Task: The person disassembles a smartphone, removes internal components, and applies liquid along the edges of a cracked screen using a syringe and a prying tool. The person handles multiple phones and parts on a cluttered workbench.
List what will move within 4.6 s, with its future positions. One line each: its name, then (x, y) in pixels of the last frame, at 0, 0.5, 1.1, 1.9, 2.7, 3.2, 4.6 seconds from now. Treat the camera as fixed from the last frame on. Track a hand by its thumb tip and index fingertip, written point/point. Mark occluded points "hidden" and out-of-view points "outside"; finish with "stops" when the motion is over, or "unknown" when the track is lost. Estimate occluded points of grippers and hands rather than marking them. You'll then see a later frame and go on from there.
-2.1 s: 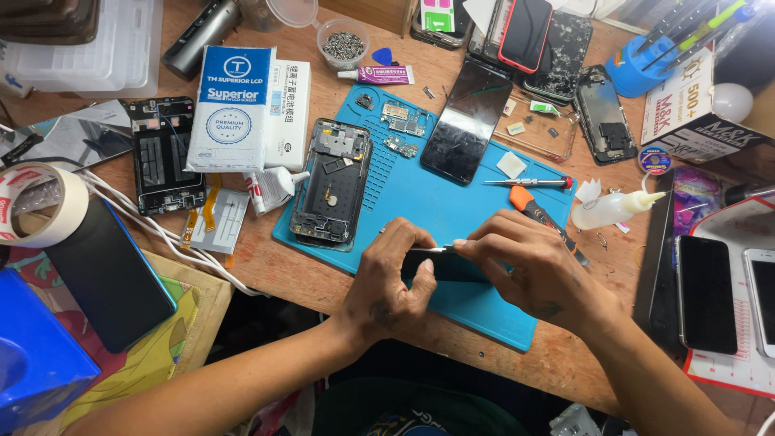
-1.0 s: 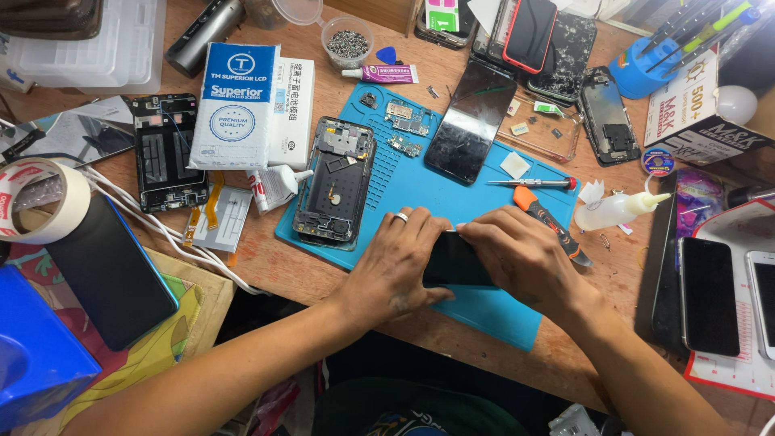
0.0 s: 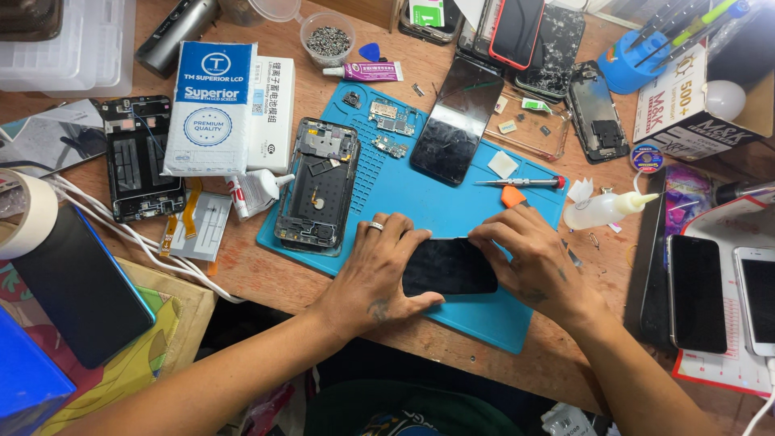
black smartphone: (443, 266) (443, 267) (443, 266) (444, 268) (445, 274) (447, 275) (414, 280)
small metal razor blade: (467, 236) (463, 237) (462, 234) (462, 232) (465, 240) (471, 248) (437, 242)
left hand: (437, 308)/(425, 236) (439, 312)/(425, 237) (437, 309)/(426, 237) (439, 310)/(429, 238) (435, 310)/(427, 245) (435, 312)/(435, 249) (432, 237)/(407, 256)
right hand: (474, 246)/(473, 237) (475, 244)/(469, 236) (479, 241)/(469, 235) (474, 240)/(465, 231) (477, 238)/(475, 234) (485, 247)/(478, 240) (568, 242)/(587, 202)

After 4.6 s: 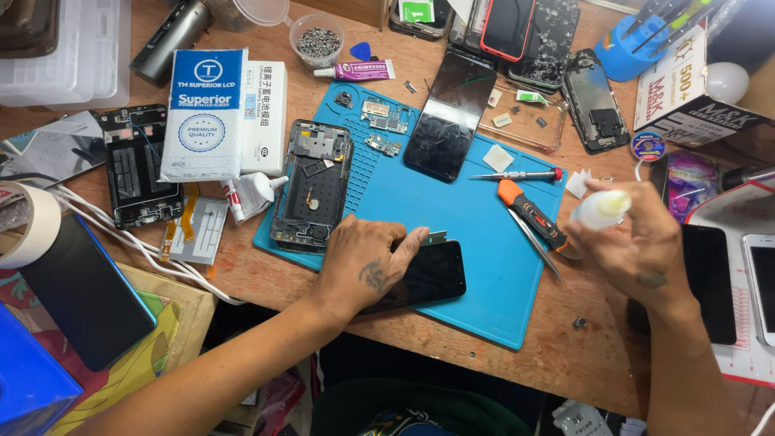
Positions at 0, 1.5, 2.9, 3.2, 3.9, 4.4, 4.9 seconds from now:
black smartphone: (412, 276) (414, 279) (417, 263) (416, 260) (411, 252) (408, 258) (408, 258)
small metal razor blade: (434, 237) (443, 243) (433, 224) (430, 219) (417, 206) stops
needle-tip squeeze bottle: (598, 212) (541, 290) (553, 294) (553, 297) (549, 299) (536, 306) (536, 305)
left hand: (427, 233)/(405, 252) (435, 244)/(399, 274) (424, 224)/(393, 256) (419, 220)/(389, 255) (404, 205)/(380, 248) (402, 203)/(382, 252) (403, 204)/(382, 254)
right hand: (567, 234)/(585, 192) (541, 307)/(527, 278) (555, 312)/(539, 282) (556, 315)/(539, 286) (553, 321)/(535, 294) (545, 328)/(526, 296) (547, 325)/(529, 294)

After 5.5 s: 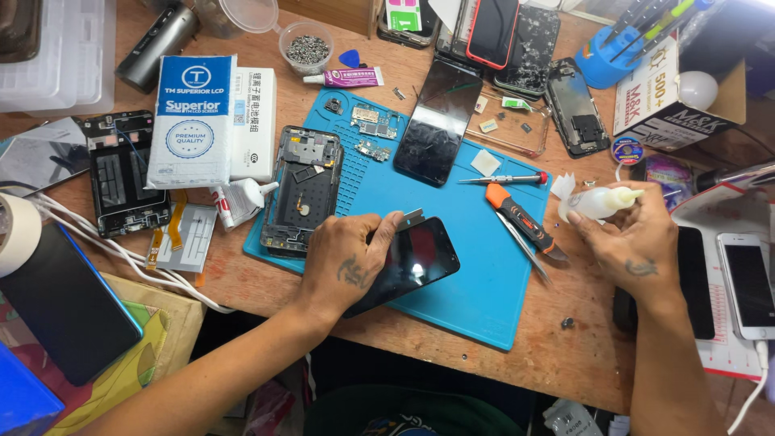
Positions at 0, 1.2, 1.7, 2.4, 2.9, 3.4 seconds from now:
black smartphone: (403, 265) (412, 259) stops
small metal razor blade: (411, 219) (438, 250) (458, 245) (456, 242) stops
needle-tip squeeze bottle: (597, 203) (578, 201) stops
left hand: (398, 215)/(376, 260) (434, 262)/(405, 261) (411, 278)/(418, 237) (405, 266)/(416, 234) stops
right hand: (575, 214)/(607, 189) (454, 257)/(449, 242) (457, 254)/(459, 237) stops

